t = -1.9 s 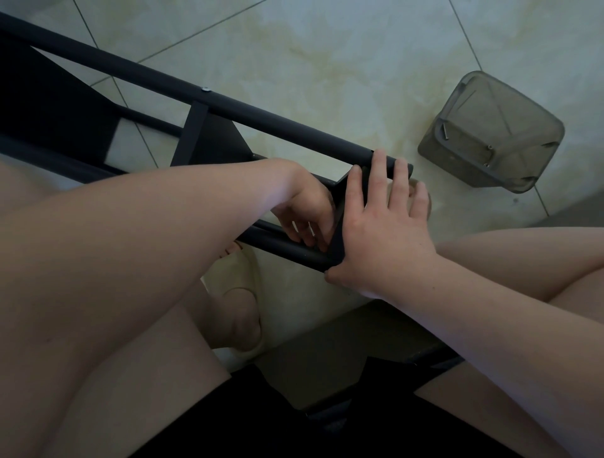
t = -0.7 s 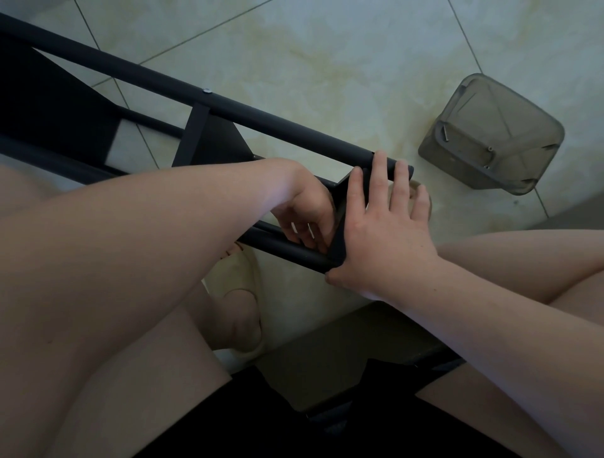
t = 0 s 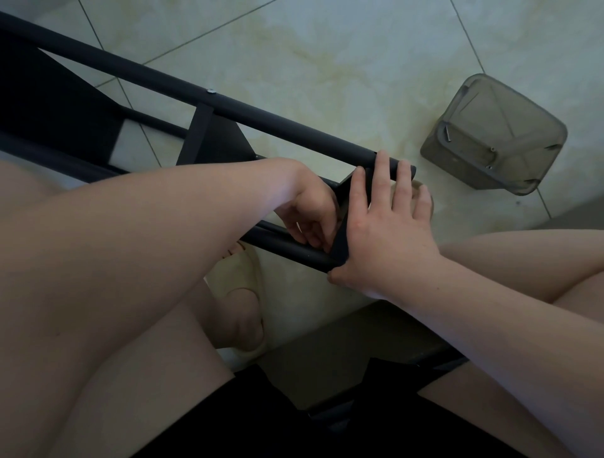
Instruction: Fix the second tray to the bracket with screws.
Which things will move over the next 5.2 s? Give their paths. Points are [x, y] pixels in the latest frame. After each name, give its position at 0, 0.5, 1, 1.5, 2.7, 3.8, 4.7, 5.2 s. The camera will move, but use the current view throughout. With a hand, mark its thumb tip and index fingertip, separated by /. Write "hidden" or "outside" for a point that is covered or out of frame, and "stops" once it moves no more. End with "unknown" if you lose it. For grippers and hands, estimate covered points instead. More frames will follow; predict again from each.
black three-tier tray rack: [213, 144] [213, 144] [214, 143] [213, 144] [213, 143] [213, 143] [211, 140] [186, 100]
left hand: [327, 243]/[335, 246] [331, 244]/[332, 249] [327, 243]/[335, 245] [329, 244]/[333, 248] [328, 243]/[334, 245] [328, 242]/[336, 244] [331, 230]/[342, 230] [322, 113]/[304, 133]
right hand: [323, 265]/[362, 160] [323, 265]/[362, 160] [324, 265]/[361, 161] [324, 265]/[361, 160] [324, 266]/[362, 160] [324, 265]/[360, 160] [328, 260]/[362, 149] [356, 171]/[345, 45]

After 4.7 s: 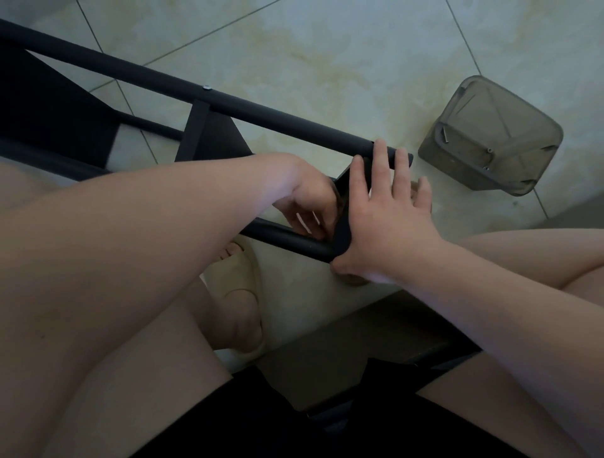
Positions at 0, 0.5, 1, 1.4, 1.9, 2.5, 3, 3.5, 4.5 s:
black three-tier tray rack: [210, 142] [186, 102] [171, 85] [157, 65] [193, 87] [207, 98] [199, 65] stops
left hand: [329, 231]/[340, 230] [320, 114]/[302, 134] [221, 97]/[236, 80] [195, 34]/[213, 14] outside outside [321, 21]/outside [481, 113]/[483, 76] [438, 105]/[429, 102]
right hand: [326, 260]/[360, 150] [353, 171]/[343, 47] [320, 48]/[306, 16] [309, 68]/outside outside outside outside [508, 113]/[521, 80] [480, 110]/[475, 115]

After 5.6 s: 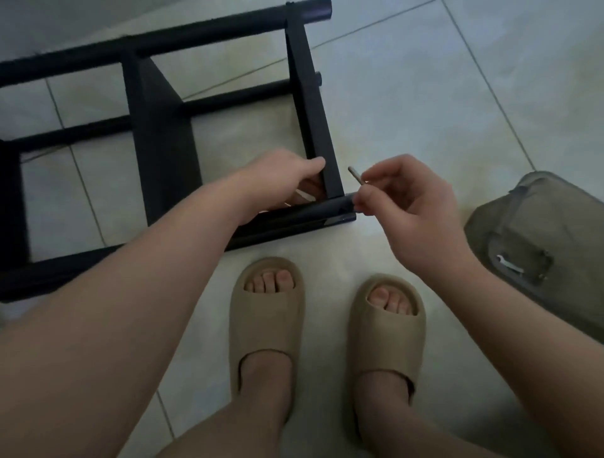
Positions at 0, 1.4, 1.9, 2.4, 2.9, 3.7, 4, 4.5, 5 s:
black three-tier tray rack: [165, 146] [163, 151] [163, 150] [167, 149] [346, 115] stops
silver screw: [356, 176] [346, 223] [340, 217] hidden hidden hidden hidden hidden hidden
small metal nut: hidden hidden hidden hidden hidden hidden [468, 234] [541, 219] [375, 161]
left hand: [325, 160]/[330, 189] [340, 178]/[329, 202] [339, 178]/[329, 202] [338, 176]/[323, 194] [424, 165]/[408, 157] [492, 233]/[492, 237] [492, 232]/[492, 234] [477, 201]/[471, 219] [346, 129]/[389, 169]
right hand: [364, 190]/[363, 182] [353, 238]/[356, 238] [341, 225]/[345, 227] [337, 211]/[358, 216] [468, 255]/[474, 216] [481, 245]/[468, 230] [469, 235]/[472, 233] [543, 223]/[547, 215] [383, 165]/[373, 153]

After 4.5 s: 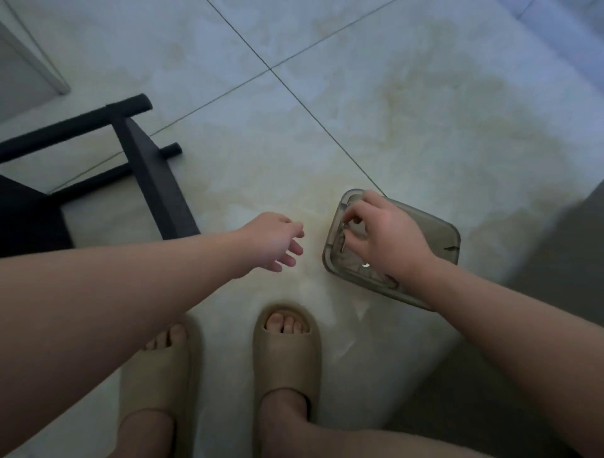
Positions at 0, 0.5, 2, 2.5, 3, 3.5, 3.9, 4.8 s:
black three-tier tray rack: [33, 222] [33, 222] [51, 258] [51, 259] stops
small metal nut: [345, 227] [154, 225] hidden hidden hidden hidden hidden hidden
left hand: [297, 225]/[302, 239] [149, 200]/[174, 227] [181, 298]/[175, 306] [180, 296]/[201, 286] [192, 277]/[188, 292] [189, 290]/[198, 288] [196, 300]/[204, 298] [203, 299]/[204, 300]
right hand: [347, 230]/[349, 222] [160, 227]/[152, 219] [188, 336]/[168, 237] [189, 329]/[160, 238] [191, 329]/[161, 239] [191, 329]/[160, 239] [194, 328]/[161, 238] [192, 327]/[167, 235]

